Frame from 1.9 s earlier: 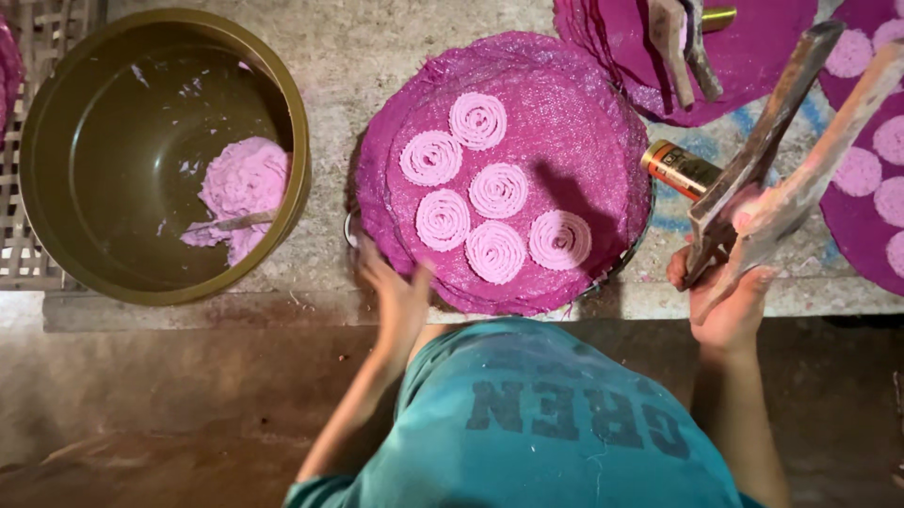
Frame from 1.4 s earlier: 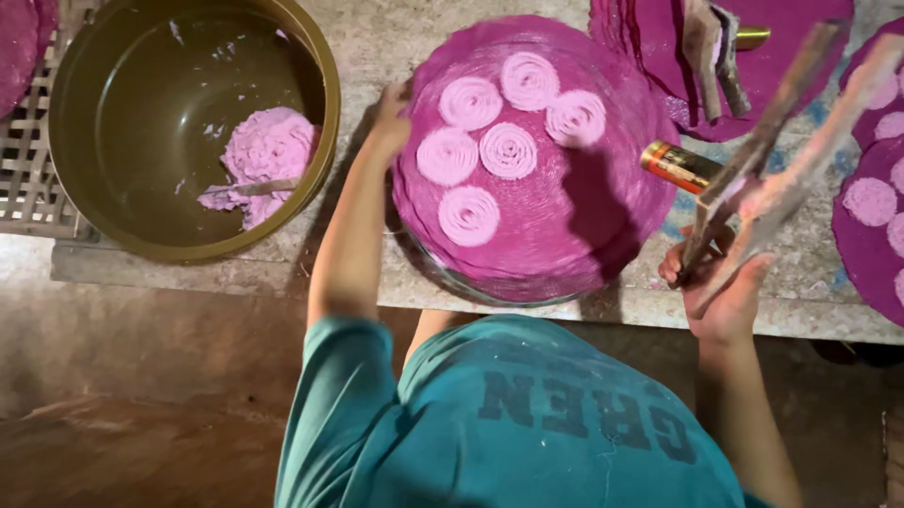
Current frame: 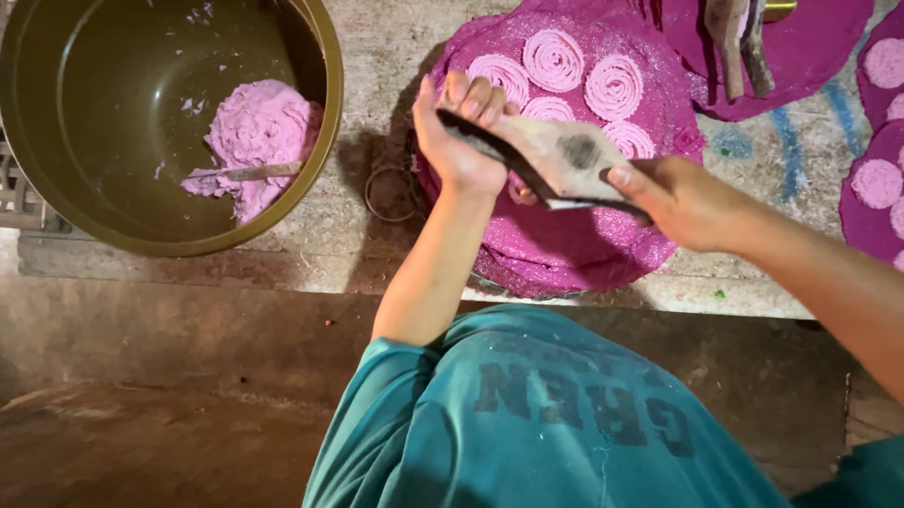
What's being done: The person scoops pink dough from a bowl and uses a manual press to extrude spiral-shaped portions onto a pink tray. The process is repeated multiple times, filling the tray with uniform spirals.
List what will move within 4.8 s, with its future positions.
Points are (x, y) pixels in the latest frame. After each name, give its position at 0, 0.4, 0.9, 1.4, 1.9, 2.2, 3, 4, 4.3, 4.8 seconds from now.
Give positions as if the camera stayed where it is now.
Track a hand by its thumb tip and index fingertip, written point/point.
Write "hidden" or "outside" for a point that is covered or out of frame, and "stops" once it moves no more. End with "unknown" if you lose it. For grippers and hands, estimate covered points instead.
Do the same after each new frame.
wooden dough press with brass nozzle: (562, 159) (528, 161) (530, 146) (556, 128) (600, 144) (541, 117) (602, 117) (643, 120) (690, 147) (763, 178)
left hand: (422, 78)/(453, 103) (388, 75)/(425, 99) (390, 58)/(426, 84) (425, 34)/(455, 59) (479, 58)/(501, 82) (418, 25)/(443, 49) (483, 5)/(507, 37) (499, 173)/(490, 143) (499, 182)/(504, 153) (410, 169)/(422, 150)
right hand: (610, 171)/(622, 203) (586, 174)/(589, 199) (588, 161)/(598, 196) (606, 143)/(612, 175) (654, 156)/(661, 184) (591, 132)/(591, 148) (652, 135)/(649, 149) (690, 176)/(644, 184) (723, 217)/(660, 207) (779, 253)/(707, 233)

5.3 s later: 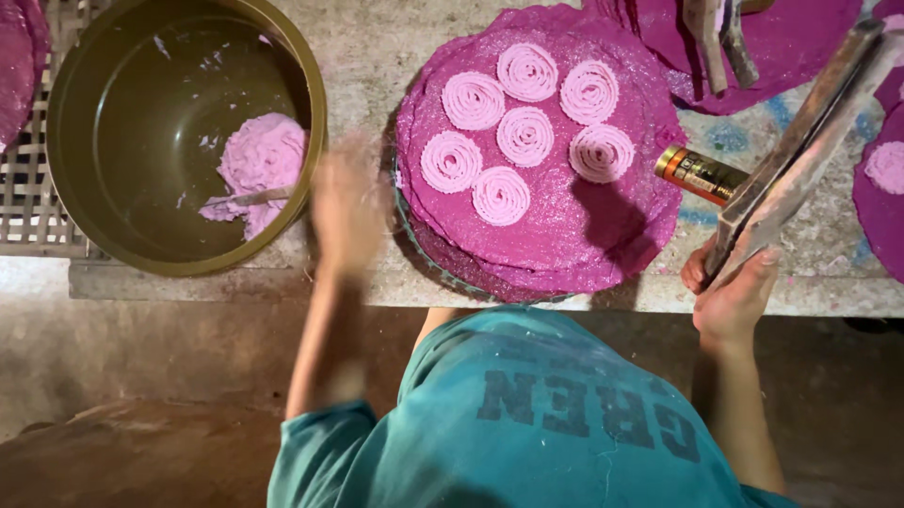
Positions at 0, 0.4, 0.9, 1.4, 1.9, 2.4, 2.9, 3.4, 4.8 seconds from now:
wooden dough press with brass nozzle: (770, 190) (765, 193) (647, 158) (402, 431) (89, 264) (98, 192) (110, 183) (102, 189) (19, 143)
flat dough spatula: (251, 198) (251, 198) (251, 198) (251, 198) (269, 184) (276, 177) (283, 200) (210, 184) (162, 207)
left hand: (370, 177)/(362, 180) (470, 213)/(471, 186) (506, 203)/(502, 137) (393, 425)/(407, 397) (90, 339)/(147, 297) (133, 189)/(90, 167) (141, 177)/(99, 156) (119, 199)/(58, 156) (65, 158)/outside
right hand: (782, 260)/(718, 252) (777, 270)/(711, 258) (660, 252)/(659, 218) (464, 430)/(468, 356) (241, 147)/(226, 143) (290, 183)/(281, 167) (282, 207)/(288, 200) (202, 167)/(212, 167) (172, 223)/(134, 195)

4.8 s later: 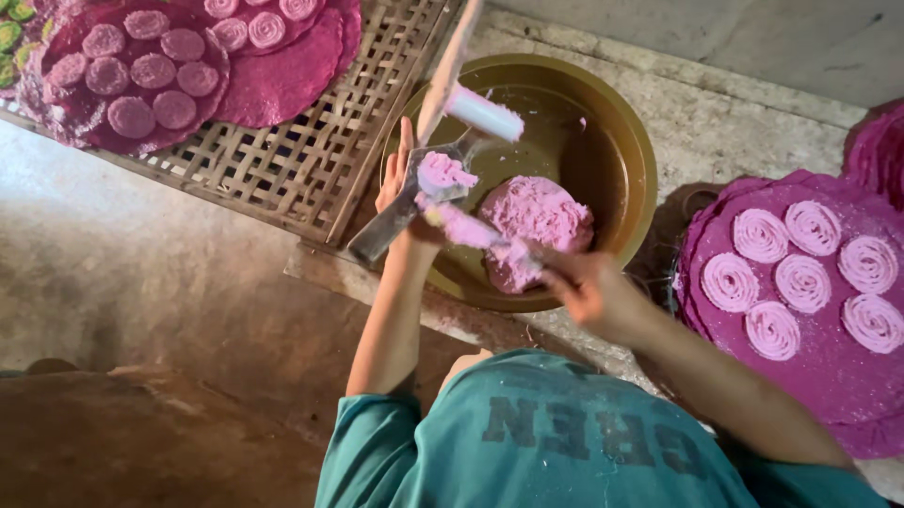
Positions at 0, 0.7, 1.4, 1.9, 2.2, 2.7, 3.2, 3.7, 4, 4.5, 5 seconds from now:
wooden dough press with brass nozzle: (441, 152) (563, 228) (878, 429) outside outside outside (872, 326) outside (890, 309) outside outside
round pink mesh sheet with dough spirals: (812, 299) (812, 299) (812, 299) (775, 289) (767, 283) outside stops
round tray stacked with pink mesh sheets: (808, 310) (808, 310) (808, 310) (768, 297) (756, 289) (902, 299) stops
flat dough spatula: (487, 237) (513, 235) (535, 234) stops
left hand: (461, 176)/(432, 140) (555, 275)/(577, 250) (859, 463)/(863, 441) (703, 361)/(664, 310) (643, 281)/(641, 235) (827, 241)/outside (793, 220)/(821, 225) (825, 220)/(862, 225) (806, 191)/(848, 201) (827, 187)/(872, 194) (827, 216)/(871, 222)
right hand: (551, 268)/(532, 234) (651, 240)/(632, 179) outside outside outside outside/(871, 407) outside/(874, 407) outside outside/(877, 378) outside outside

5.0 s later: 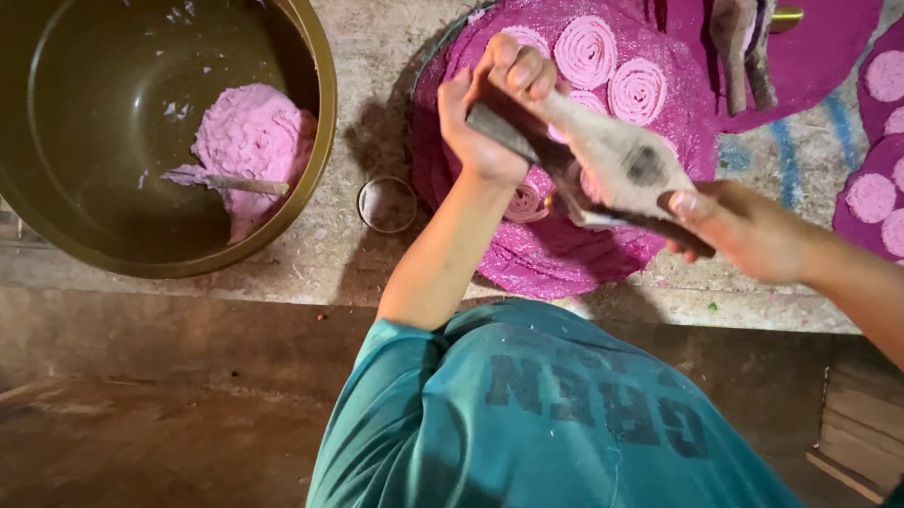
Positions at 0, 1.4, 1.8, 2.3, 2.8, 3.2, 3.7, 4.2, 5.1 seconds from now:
wooden dough press with brass nozzle: (607, 167) (588, 123) (623, 221) (743, 216) (741, 180) (580, 169) (563, 145) (571, 130) (537, 160)
pink dough spiral: (525, 198) (525, 198) (518, 193) (511, 188) (274, 122) hidden hidden hidden hidden
right hand: (674, 195)/(674, 240) (714, 191)/(695, 231) (718, 268)/(660, 287) (814, 310)/(715, 280) (805, 259)/(690, 220) (638, 180)/(625, 228) (609, 160)/(610, 185) (621, 145)/(630, 184) (596, 167)/(609, 210)

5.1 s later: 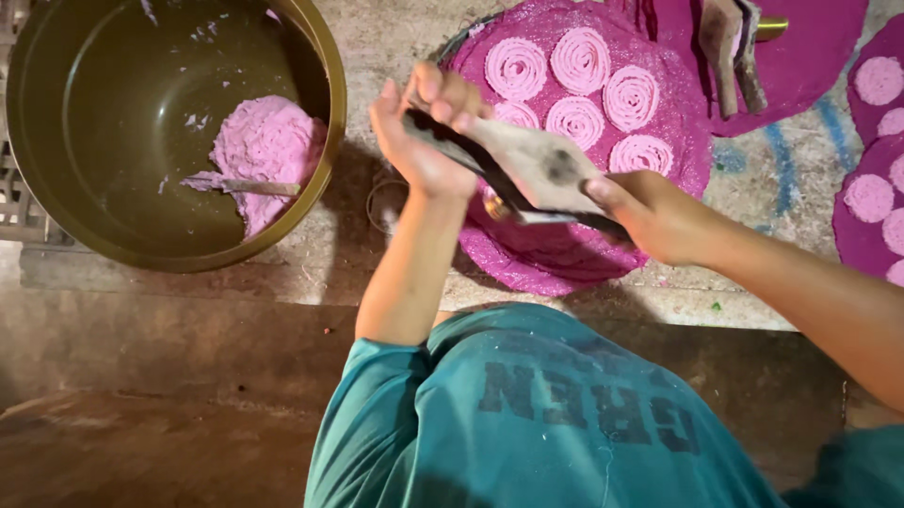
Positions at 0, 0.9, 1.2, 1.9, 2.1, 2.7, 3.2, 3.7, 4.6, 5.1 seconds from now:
wooden dough press with brass nozzle: (537, 172) (578, 180) (576, 122) (562, 188) (606, 168) (626, 139) (683, 164) (731, 200) (703, 264) (745, 273)
round pink mesh sheet with dough spirals: (572, 141) (572, 141) (572, 141) (572, 141) (572, 141) (572, 141) (572, 141) (572, 141) (572, 141) (608, 157)
left hand: (392, 85)/(429, 102) (444, 95)/(469, 113) (453, 34)/(478, 48) (434, 108)/(454, 124) (487, 79)/(508, 97) (559, 176)/(571, 147) (515, 165)/(536, 151) (497, 185)/(527, 164) (475, 155)/(467, 139) (532, 150)/(538, 129)
right hand: (594, 179)/(608, 221) (634, 186)/(647, 233) (630, 133)/(640, 173) (618, 194)/(633, 241) (662, 174)/(672, 219) (682, 170)/(666, 196) (732, 226)/(672, 229) (773, 267)/(700, 252) (710, 270)/(743, 265) (729, 147)/(739, 143)

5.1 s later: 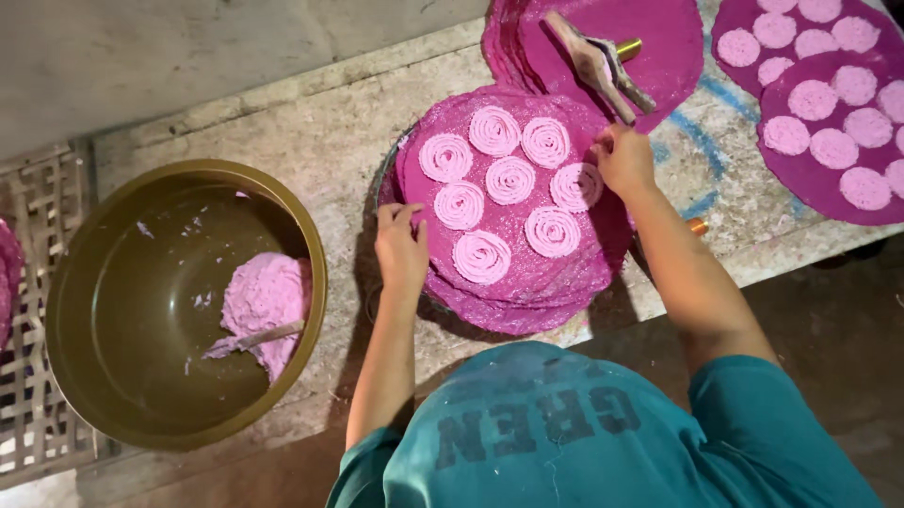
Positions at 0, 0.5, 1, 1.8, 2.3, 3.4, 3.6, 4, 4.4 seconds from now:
wooden dough press with brass nozzle: (664, 243) (664, 243) (664, 243) (635, 261) (549, 252) (97, 311) outside outside outside
round pink mesh sheet with dough spirals: (508, 195) (501, 198) (611, 202) (697, 146) stops
left hand: (422, 223)/(418, 206) (417, 217)/(418, 195) (552, 164)/(565, 140) (551, 231)/(554, 213) (452, 365)/(410, 291) (53, 345)/(75, 322) (76, 418)/(25, 385) outside outside
right hand: (593, 147)/(600, 140) (593, 137)/(592, 131) (773, 135)/(776, 131) (638, 307)/(658, 250) (595, 284)/(543, 324) (98, 323)/(155, 295) (63, 400)/(76, 340) outside outside

